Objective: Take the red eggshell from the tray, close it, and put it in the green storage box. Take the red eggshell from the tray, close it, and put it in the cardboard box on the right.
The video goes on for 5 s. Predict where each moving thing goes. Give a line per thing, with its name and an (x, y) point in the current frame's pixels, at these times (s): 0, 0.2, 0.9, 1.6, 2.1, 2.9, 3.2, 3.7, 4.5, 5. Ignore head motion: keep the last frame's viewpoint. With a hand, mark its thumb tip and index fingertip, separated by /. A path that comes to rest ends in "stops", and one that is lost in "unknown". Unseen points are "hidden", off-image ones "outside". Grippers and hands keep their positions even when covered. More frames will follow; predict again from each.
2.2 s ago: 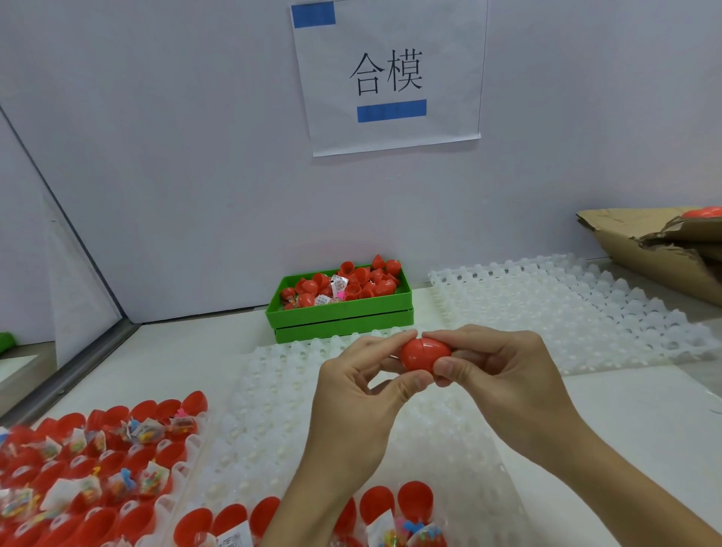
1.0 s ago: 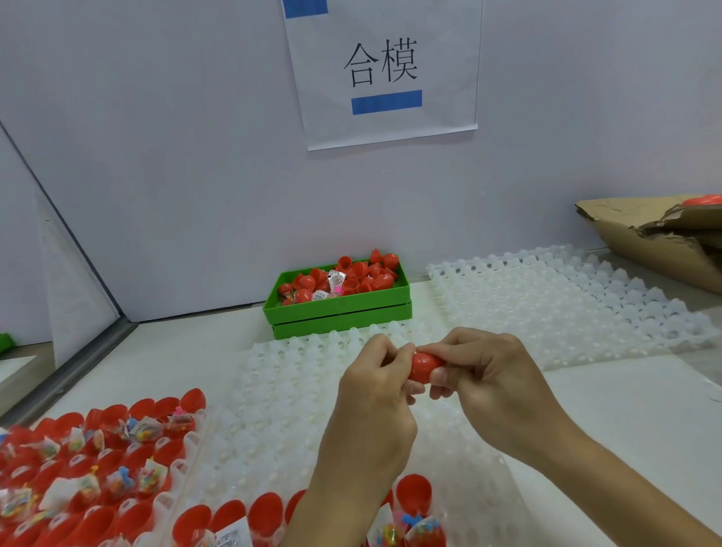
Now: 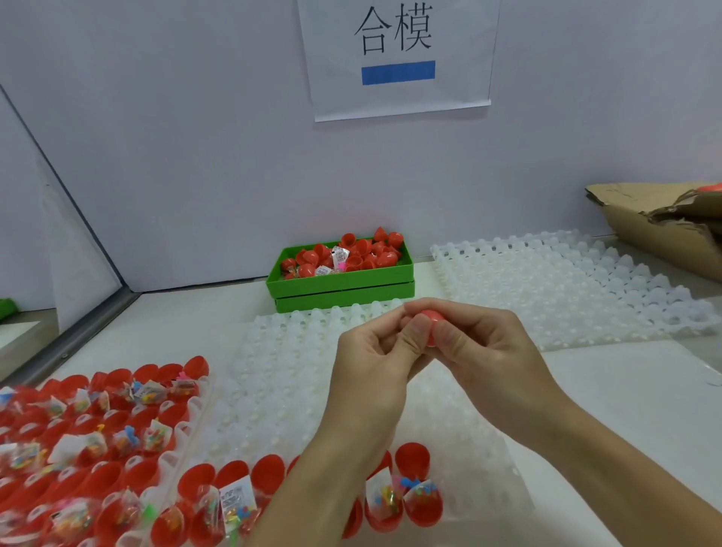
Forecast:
red plastic eggshell: (430, 327) (428, 332) (421, 322) (348, 235) (329, 219) hidden hidden hidden hidden hidden
red eggshell with blue toy: (417, 485) (417, 485) (417, 485) (417, 485) (417, 485) (417, 485) (417, 485) (417, 485) (419, 351) (405, 334)
left hand: (429, 317)/(441, 303) (427, 319)/(442, 305) (402, 305)/(409, 291) (354, 242)/(349, 219) (325, 206)/(313, 225) (355, 272)/(361, 281) (391, 326)/(401, 326) (363, 328)/(379, 332) (428, 385)/(416, 342) (408, 360)/(404, 346)
right hand: (429, 320)/(405, 306) (424, 323)/(401, 311) (427, 334)/(419, 301) (358, 220)/(345, 225) (329, 196)/(351, 216) (410, 283)/(390, 283) (400, 362)/(388, 373) (393, 457)/(404, 448) (427, 338)/(442, 350) (415, 311)/(408, 310)

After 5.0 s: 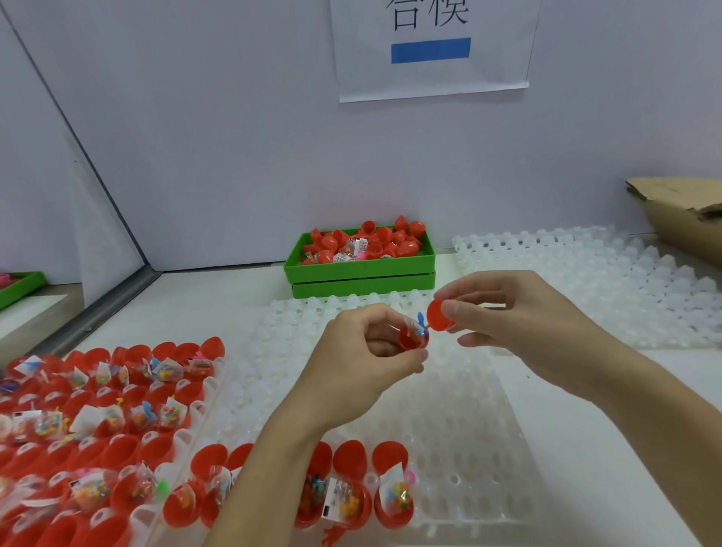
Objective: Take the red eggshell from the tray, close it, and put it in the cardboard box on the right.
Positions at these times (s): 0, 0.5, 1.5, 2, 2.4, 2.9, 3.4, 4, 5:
red eggshell with blue toy: (426, 326) (427, 304) (425, 304) (424, 300) (427, 295) (425, 299) (420, 298) (419, 299) (428, 294)
left hand: (428, 354)/(424, 338) (426, 326)/(426, 301) (412, 311)/(415, 310) (418, 303)/(421, 302) (421, 313)/(425, 295) (418, 308)/(424, 286) (411, 307)/(416, 287) (413, 301)/(424, 267) (427, 308)/(423, 271)
right hand: (438, 303)/(431, 302) (441, 296)/(430, 287) (436, 304)/(426, 280) (428, 307)/(424, 274) (430, 297)/(431, 269) (429, 313)/(424, 281) (427, 314)/(426, 276) (422, 315)/(426, 276) (425, 311)/(432, 274)

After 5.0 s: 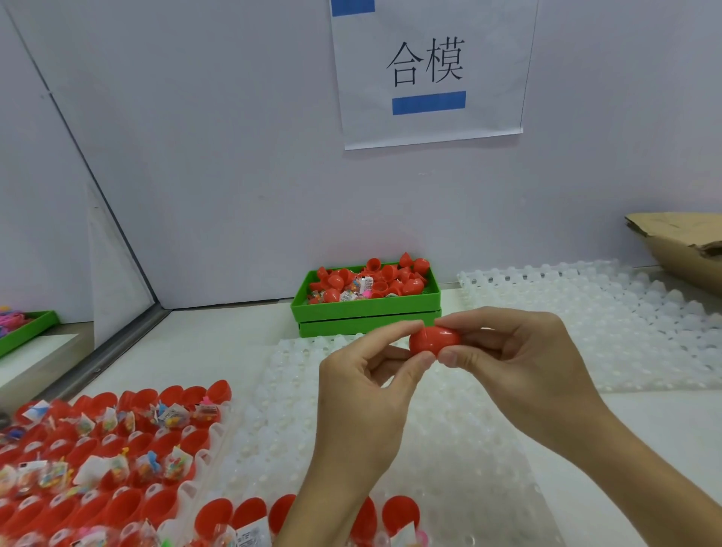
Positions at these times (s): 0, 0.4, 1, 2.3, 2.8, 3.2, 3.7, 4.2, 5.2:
red eggshell with blue toy: (434, 342) (431, 346) (426, 360) (433, 351) (436, 350) (431, 357) (437, 361) (435, 360) (432, 348)
left hand: (434, 355)/(428, 319) (435, 366)/(424, 320) (408, 368)/(423, 341) (436, 359)/(435, 324) (419, 340)/(426, 325) (426, 349)/(440, 347) (434, 349)/(457, 360) (427, 352)/(451, 358) (432, 366)/(427, 327)
right hand: (432, 359)/(437, 324) (431, 352)/(435, 322) (431, 362)/(425, 345) (421, 364)/(402, 337) (418, 374)/(410, 332) (416, 386)/(408, 304) (434, 375)/(420, 362) (423, 383)/(408, 339) (437, 353)/(433, 327)

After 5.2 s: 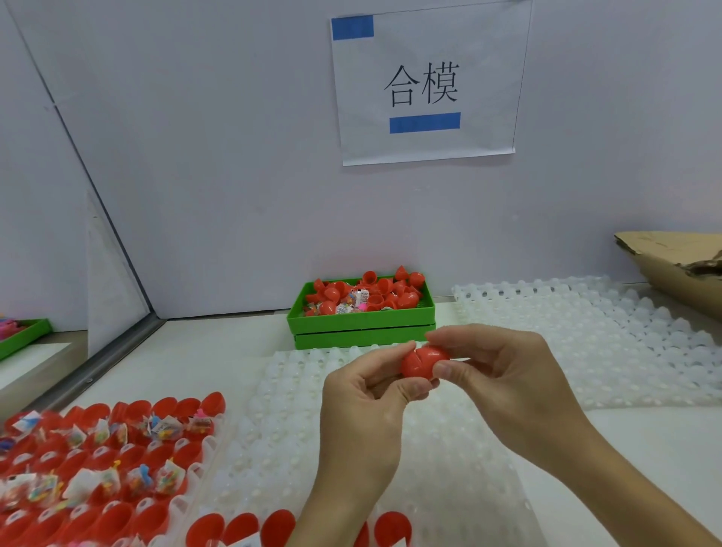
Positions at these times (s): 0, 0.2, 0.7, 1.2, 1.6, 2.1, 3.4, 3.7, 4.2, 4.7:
red eggshell with blue toy: (425, 363) (426, 369) (423, 368) (423, 366) (423, 373) (420, 367) (429, 365) (406, 349) (424, 364) (429, 370)
left hand: (426, 381)/(421, 342) (415, 385)/(425, 347) (403, 373)/(414, 335) (402, 370)/(418, 330) (404, 370)/(422, 343) (411, 379)/(429, 347) (438, 380)/(438, 337) (408, 347)/(420, 347) (414, 358)/(454, 371) (444, 394)/(450, 347)
right hand: (430, 368)/(427, 343) (433, 367)/(428, 345) (430, 370)/(427, 346) (429, 366)/(426, 344) (426, 372)/(415, 352) (435, 356)/(423, 338) (438, 350)/(401, 378) (438, 331)/(421, 383) (414, 391)/(406, 332) (427, 377)/(404, 351)

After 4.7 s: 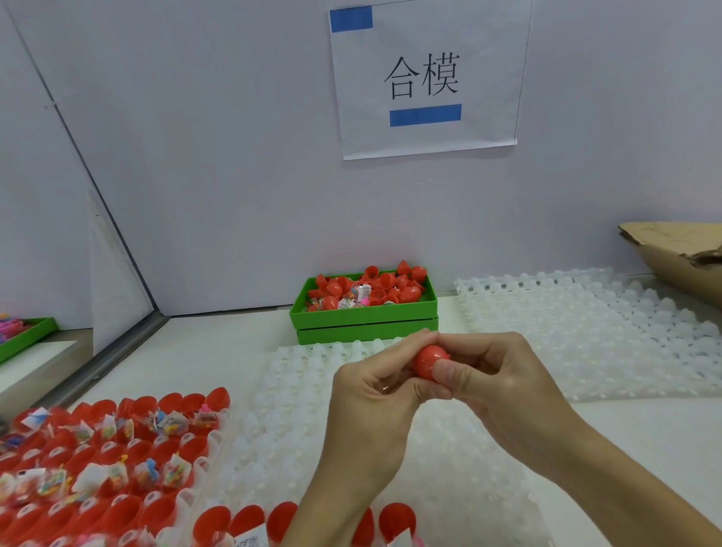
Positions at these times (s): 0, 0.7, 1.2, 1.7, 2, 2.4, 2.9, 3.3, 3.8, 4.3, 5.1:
red eggshell with blue toy: (431, 362) (446, 351) (432, 349) (422, 346) (423, 348) (415, 350) (431, 349) (545, 258) (690, 212) outside hidden
left hand: (447, 386)/(452, 339) (469, 390)/(441, 315) (445, 367)/(433, 336) (434, 359)/(423, 324) (427, 347)/(424, 328) (431, 365)/(415, 330) (442, 381)/(413, 308) (456, 378)/(433, 319) (442, 373)/(436, 335) (429, 376)/(444, 376) (371, 374)/(384, 382)
right hand: (429, 369)/(406, 343) (455, 348)/(412, 343) (452, 331)/(407, 352) (443, 353)/(428, 328) (436, 365)/(432, 331) (433, 364)/(426, 339) (427, 341)/(417, 339) (545, 257)/(529, 264) (645, 234)/(653, 243) (585, 258)/(564, 252) (413, 464)/(395, 470)

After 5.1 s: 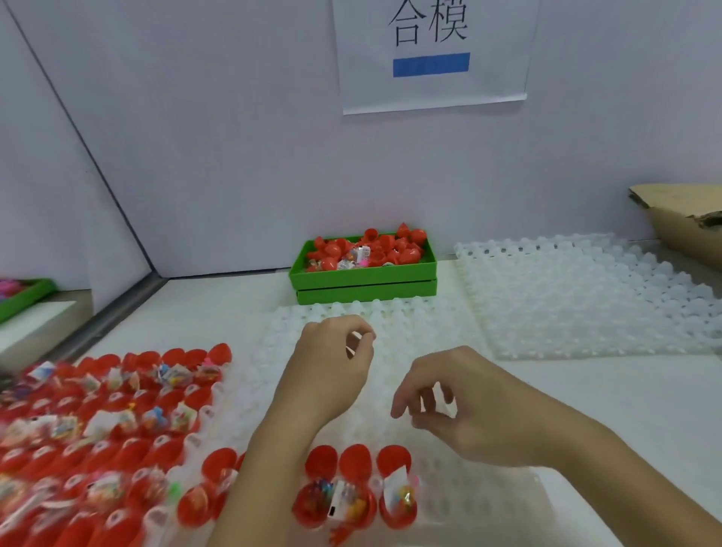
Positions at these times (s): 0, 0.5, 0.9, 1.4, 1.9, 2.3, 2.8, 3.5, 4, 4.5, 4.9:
red eggshell with white packet: (397, 486) (392, 483) (437, 369) (435, 345) (423, 329) (430, 340) (436, 345) (443, 338) (446, 348) (444, 352) (437, 349)
small pink toy: (414, 479) (418, 491) (443, 391) (438, 350) (429, 336) (442, 337) (442, 340) (442, 319) (447, 317) (436, 339) (432, 337)
left hand: (370, 331)/(383, 338) (375, 329)/(385, 341) (436, 336)/(432, 335) (449, 358)/(438, 336) (440, 348)/(427, 320) (452, 367)/(436, 333) (451, 355)/(444, 330) (443, 338)/(435, 332) (444, 345)/(436, 342) (448, 351)/(437, 339) (445, 344)/(434, 340)
right hand: (410, 412)/(392, 417) (384, 436)/(387, 441) (444, 348)/(461, 364) (454, 318)/(458, 333) (436, 347)/(428, 340) (446, 338)/(436, 338) (451, 339)/(435, 346) (460, 325)/(452, 324) (468, 318)/(459, 316) (455, 337)/(444, 352) (440, 351)/(432, 339)

